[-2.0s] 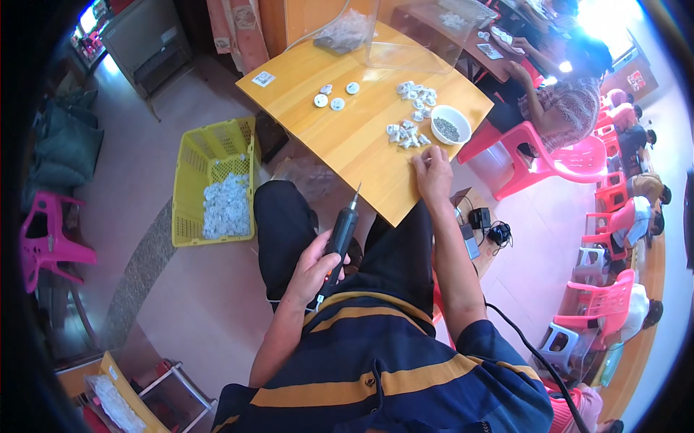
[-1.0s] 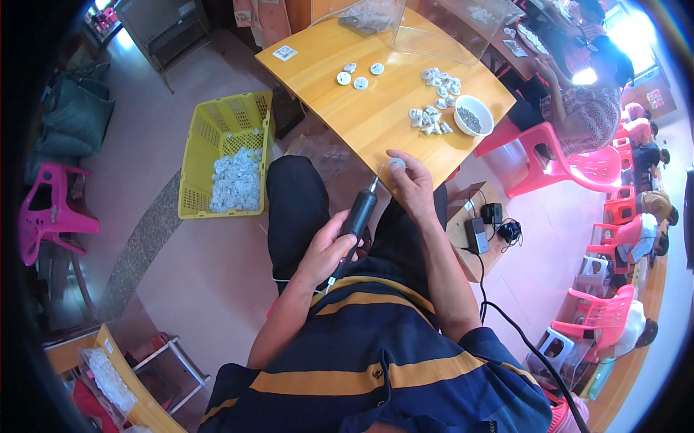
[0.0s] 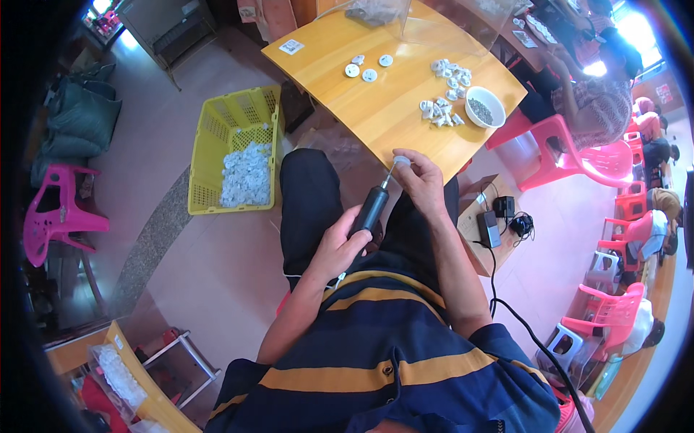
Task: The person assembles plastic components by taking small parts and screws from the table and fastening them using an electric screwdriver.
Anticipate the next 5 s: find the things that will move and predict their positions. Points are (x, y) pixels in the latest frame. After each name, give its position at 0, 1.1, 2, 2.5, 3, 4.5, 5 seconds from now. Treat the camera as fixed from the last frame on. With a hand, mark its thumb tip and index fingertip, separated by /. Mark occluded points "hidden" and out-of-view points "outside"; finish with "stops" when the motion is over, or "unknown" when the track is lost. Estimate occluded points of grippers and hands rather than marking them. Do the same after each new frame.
round white plastic part: (401, 161) (400, 164) (415, 154) (423, 149) (423, 149) (397, 160) (398, 162)
right hand: (399, 163)/(396, 154) (397, 165)/(394, 156) (417, 154)/(415, 146) (395, 156)/(391, 162) (395, 159)/(391, 167) (398, 163)/(400, 155) (396, 163)/(399, 156)

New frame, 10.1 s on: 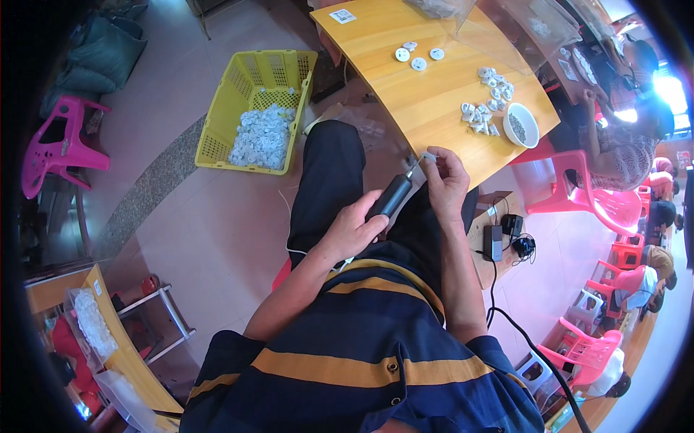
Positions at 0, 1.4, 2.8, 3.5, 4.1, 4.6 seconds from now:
black electric screwdriver: (386, 202) (382, 213) (390, 210) (367, 209) stops
round white plastic part: (428, 158) (426, 163) (431, 154) (423, 82) (429, 68) (429, 68)
left hand: (385, 219)/(390, 198) (381, 214)/(394, 204) (385, 203)/(403, 200) (370, 210)/(377, 203) (373, 211)/(380, 202) (374, 214)/(382, 203)
right hand: (427, 160)/(431, 152) (424, 162)/(426, 155) (428, 155)/(430, 150) (438, 100)/(442, 84) (472, 134)/(475, 132) (465, 132)/(470, 132)

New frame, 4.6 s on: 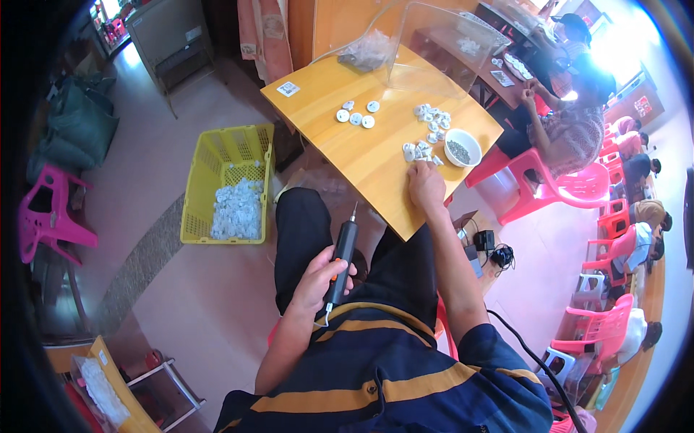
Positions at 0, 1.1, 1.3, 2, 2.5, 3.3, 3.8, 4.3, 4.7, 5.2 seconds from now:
round white plastic part: hidden hidden hidden hidden hidden (408, 153) (396, 169) (383, 188) (374, 196) (373, 199)
left hand: (343, 261)/(349, 251) (353, 274)/(359, 251) (355, 275)/(359, 252) (357, 276)/(361, 253) (354, 278)/(357, 254) (347, 267)/(349, 244) stops
right hand: (413, 169)/(418, 168) (376, 199)/(373, 201) (380, 201)/(377, 203) (380, 208)/(376, 208) (379, 217)/(376, 217) (405, 157)/(413, 148) (407, 171)/(410, 165) (383, 188)/(379, 182) (374, 198)/(372, 193) (372, 200)/(371, 195)

